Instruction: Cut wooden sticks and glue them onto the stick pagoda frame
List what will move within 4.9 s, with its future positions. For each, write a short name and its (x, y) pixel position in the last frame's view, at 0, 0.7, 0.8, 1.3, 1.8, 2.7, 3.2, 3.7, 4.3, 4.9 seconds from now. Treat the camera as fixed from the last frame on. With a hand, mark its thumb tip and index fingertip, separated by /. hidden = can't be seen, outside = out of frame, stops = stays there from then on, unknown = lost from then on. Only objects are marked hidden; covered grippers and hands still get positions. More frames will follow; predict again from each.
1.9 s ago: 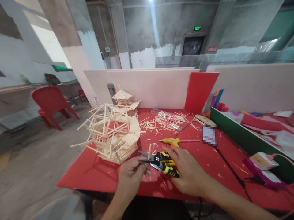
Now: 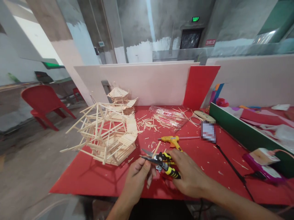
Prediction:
yellow and black snips: (164, 163) (170, 145) (180, 144) (168, 167) (164, 168) (165, 170) (167, 171) (169, 134) (158, 126) (162, 127)
short wooden stick: (156, 151) (145, 153) (143, 154) (144, 153) (147, 155) (148, 158) (148, 157) (147, 153) (141, 155) (142, 170)
left hand: (149, 162)/(150, 173) (143, 160)/(146, 155) (141, 159)/(142, 155) (144, 156)/(146, 153) (147, 158)/(151, 160) (149, 161)/(152, 169) (148, 159)/(150, 166) (149, 152)/(148, 156) (143, 156)/(143, 158) (144, 170)/(145, 174)
right hand: (172, 174)/(167, 156) (185, 147)/(174, 132) (189, 154)/(180, 136) (179, 189)/(160, 166) (172, 195)/(156, 171) (174, 197)/(155, 166) (177, 202)/(162, 185) (170, 144)/(170, 143) (158, 132)/(159, 129) (173, 178)/(165, 164)

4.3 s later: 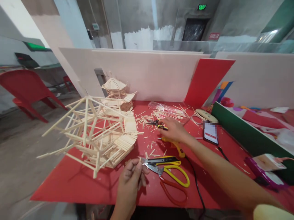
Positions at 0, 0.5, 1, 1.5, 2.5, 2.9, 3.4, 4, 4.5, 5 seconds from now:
scissors with red and yellow handles: (166, 175) (164, 174) (177, 205) (174, 205) (174, 200) (171, 201) (162, 185) (155, 178) stops
yellow hot glue gun: (174, 143) (174, 143) (174, 143) (174, 143) (174, 143) (174, 143) (174, 143) (173, 142) (171, 134) (144, 130)
short wooden stick: (140, 160) (142, 179) (140, 190) (143, 194) (145, 191) (142, 191) (136, 190) (125, 166) (116, 160) (118, 153)
left hand: (143, 162)/(143, 164) (144, 180)/(145, 184) (141, 193)/(144, 190) (147, 199)/(150, 203) (147, 192)/(150, 195) (147, 192)/(147, 206) (138, 184)/(139, 186) (130, 170)/(129, 164) (124, 167)/(118, 160) (123, 157)/(121, 157)
right hand: (160, 133)/(160, 129) (174, 184)/(166, 167) outside/(165, 189) outside/(163, 192) (168, 216)/(165, 189) outside/(160, 190) (163, 194)/(160, 174) (177, 148)/(179, 145) (173, 144)/(173, 141) (144, 140)/(146, 137)

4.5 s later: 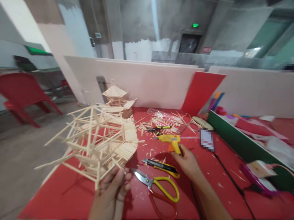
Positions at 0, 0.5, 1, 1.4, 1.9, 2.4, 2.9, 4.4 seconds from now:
yellow hot glue gun: (172, 141) (147, 138) (147, 139) (145, 140) (143, 142) (143, 142) (143, 143) (134, 143)
short wooden stick: (120, 167) (121, 161) (119, 159) (120, 159) (121, 158) (121, 158) (121, 158) (119, 161)
left hand: (128, 175)/(121, 168) (127, 165)/(124, 165) (123, 160)/(123, 167) (124, 160)/(127, 166) (123, 159)/(129, 165) (124, 158)/(124, 167) (125, 156)/(126, 166) (124, 163)/(126, 166)
right hand: (174, 152)/(173, 149) (148, 148)/(149, 145) (147, 149)/(150, 149) (146, 149)/(150, 152) (144, 150)/(148, 153) (144, 151)/(148, 153) (144, 151)/(148, 154) (139, 148)/(143, 144)

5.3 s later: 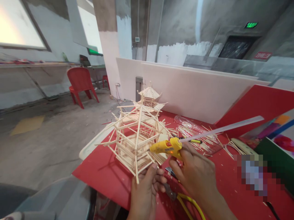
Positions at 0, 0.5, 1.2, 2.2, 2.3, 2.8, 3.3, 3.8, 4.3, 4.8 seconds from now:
yellow hot glue gun: (168, 147) (175, 152) (182, 157) (179, 154) (178, 152) (169, 151) (177, 154) stops
short wooden stick: (152, 159) (152, 159) (154, 159) (154, 158) (155, 158) (155, 160) (154, 159) (154, 158) (156, 155) (156, 155)
left hand: (159, 164)/(158, 168) (158, 163)/(158, 168) (159, 160)/(159, 168) (152, 157)/(153, 164) (154, 157)/(153, 163) (160, 163)/(160, 171) (156, 163)/(152, 162) (154, 159)/(149, 161) (154, 160)/(150, 158) (154, 159)/(148, 155)
right hand: (176, 154)/(177, 151) (182, 158)/(184, 156) (191, 165)/(191, 158) (186, 160)/(190, 162) (185, 159)/(188, 161) (177, 158)/(179, 155) (181, 161)/(184, 160) (180, 160)/(183, 157) (184, 160)/(187, 157) (184, 160)/(186, 156)

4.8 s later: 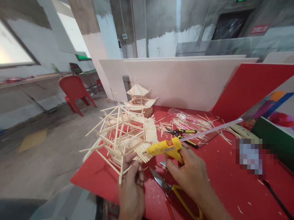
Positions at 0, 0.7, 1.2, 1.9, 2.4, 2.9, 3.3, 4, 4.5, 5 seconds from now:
yellow and black snips: (182, 134) (182, 134) (182, 134) (182, 134) (174, 138) (175, 142) stops
yellow hot glue gun: (167, 148) (179, 150) (213, 165) (212, 169) stops
short wooden stick: hidden hidden hidden hidden hidden (174, 121) (190, 139) (148, 183) (157, 186) (143, 174)
left hand: (138, 159)/(134, 155) (147, 171)/(142, 167) (175, 179)/(170, 180) (183, 149)/(179, 146) (181, 144)/(179, 142) (176, 147)/(175, 147) (185, 152)/(186, 157) (151, 185)/(151, 190) (152, 187)/(151, 188) (147, 182)/(147, 179)
right hand: (170, 155)/(173, 151) (183, 162)/(181, 159) (219, 173)/(215, 173) (189, 130)/(190, 126) (183, 133)/(183, 130) (170, 121)/(170, 119) (188, 143)/(186, 142) (162, 198)/(160, 200) (167, 186)/(164, 188) (155, 198)/(154, 189)

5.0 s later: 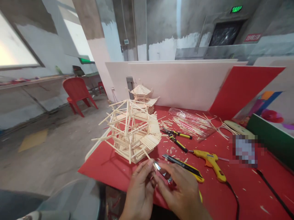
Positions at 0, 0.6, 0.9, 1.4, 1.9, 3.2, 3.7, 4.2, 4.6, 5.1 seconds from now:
short wooden stick: (148, 156) (150, 152) (147, 150) (146, 148) stops
left hand: (152, 162)/(151, 163) (146, 152)/(145, 156) (145, 150)/(142, 149) (145, 147)/(142, 148) stops
right hand: (159, 176)/(159, 167) (156, 161)/(154, 158) (154, 159)/(152, 155) (153, 156)/(151, 154) (152, 155)/(150, 153) (152, 153)/(150, 156) (152, 154)/(150, 154) (152, 153)/(150, 155) stops

